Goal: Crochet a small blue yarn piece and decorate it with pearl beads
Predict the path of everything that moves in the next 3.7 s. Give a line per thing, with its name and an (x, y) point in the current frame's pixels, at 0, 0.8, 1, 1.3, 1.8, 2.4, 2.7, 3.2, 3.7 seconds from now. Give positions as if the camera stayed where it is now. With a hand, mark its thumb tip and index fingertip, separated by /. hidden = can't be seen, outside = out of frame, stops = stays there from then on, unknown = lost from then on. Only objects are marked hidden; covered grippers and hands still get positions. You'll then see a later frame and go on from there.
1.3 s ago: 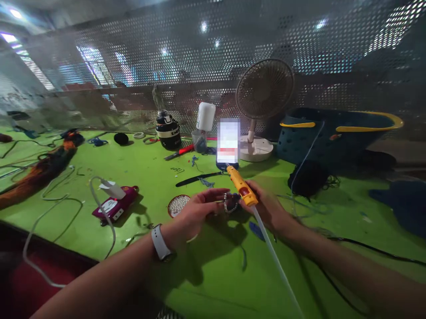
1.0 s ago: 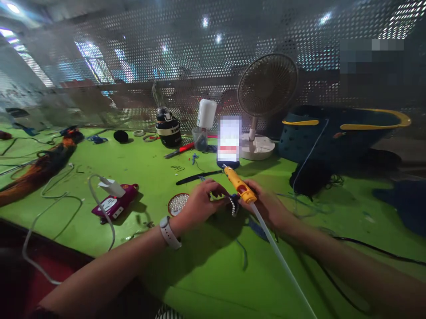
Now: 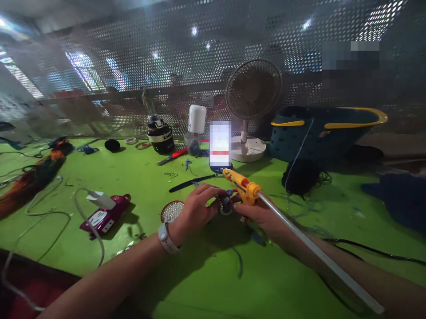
yellow hot glue gun: (243, 185) (249, 191) (250, 186) (251, 179) (252, 178) (257, 175) (257, 176) (255, 181) (264, 206)
blue crocheted piece with pearl beads: (226, 203) (226, 199) (226, 204) (232, 206) (227, 202) (231, 205) (230, 205) (224, 197) (221, 195)
left hand: (222, 201)/(229, 194) (228, 200)/(225, 191) (229, 201)/(227, 194) (232, 214)/(232, 191) (229, 213)/(229, 192) (226, 208)/(232, 195) (224, 208)/(229, 192) (222, 199)/(218, 191) (218, 194)/(215, 184)
right hand: (231, 204)/(234, 192) (231, 206)/(235, 184) unknown

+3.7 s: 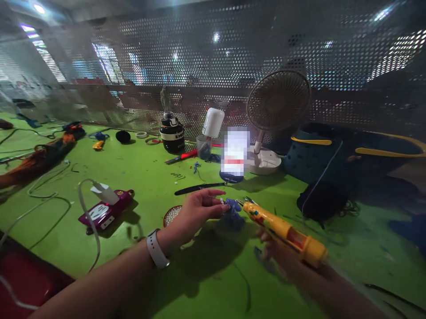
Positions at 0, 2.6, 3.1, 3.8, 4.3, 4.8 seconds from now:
yellow hot glue gun: (285, 232) hidden (283, 213) (298, 205) (302, 219) (294, 235)

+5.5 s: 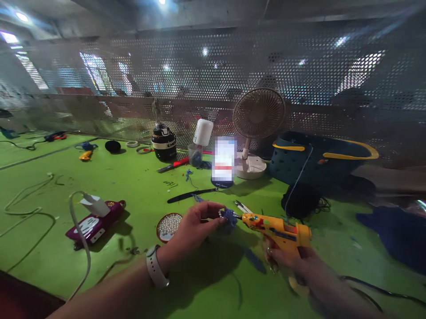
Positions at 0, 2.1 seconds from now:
yellow hot glue gun: (280, 231) (279, 240)
right hand: (265, 248)/(265, 248) (263, 247)/(255, 238)

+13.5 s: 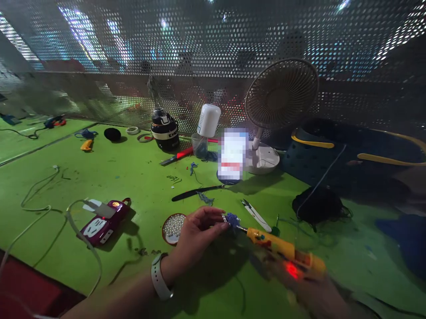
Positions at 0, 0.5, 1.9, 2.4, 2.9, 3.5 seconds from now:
yellow hot glue gun: hidden (294, 238) (291, 246) (292, 254) (289, 251) (306, 244)

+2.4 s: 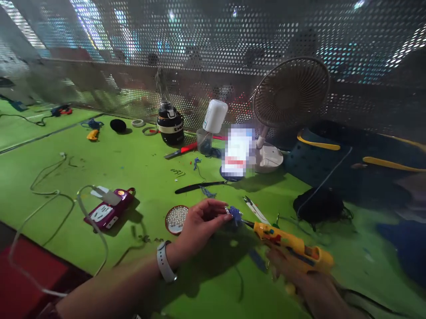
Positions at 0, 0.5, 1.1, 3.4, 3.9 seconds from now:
yellow hot glue gun: (292, 247) (290, 244) (306, 238) hidden (389, 294)
blue crocheted piece with pearl beads: (234, 214) (234, 214) (234, 214) (229, 208) (227, 206)
left hand: (231, 218)/(227, 207) (230, 219)/(227, 209) (229, 218)/(225, 207) (225, 206)/(221, 197) (223, 204)/(218, 193)
right hand: (263, 247)/(261, 251) (263, 245)/(257, 241) (283, 239)/(279, 248) unknown

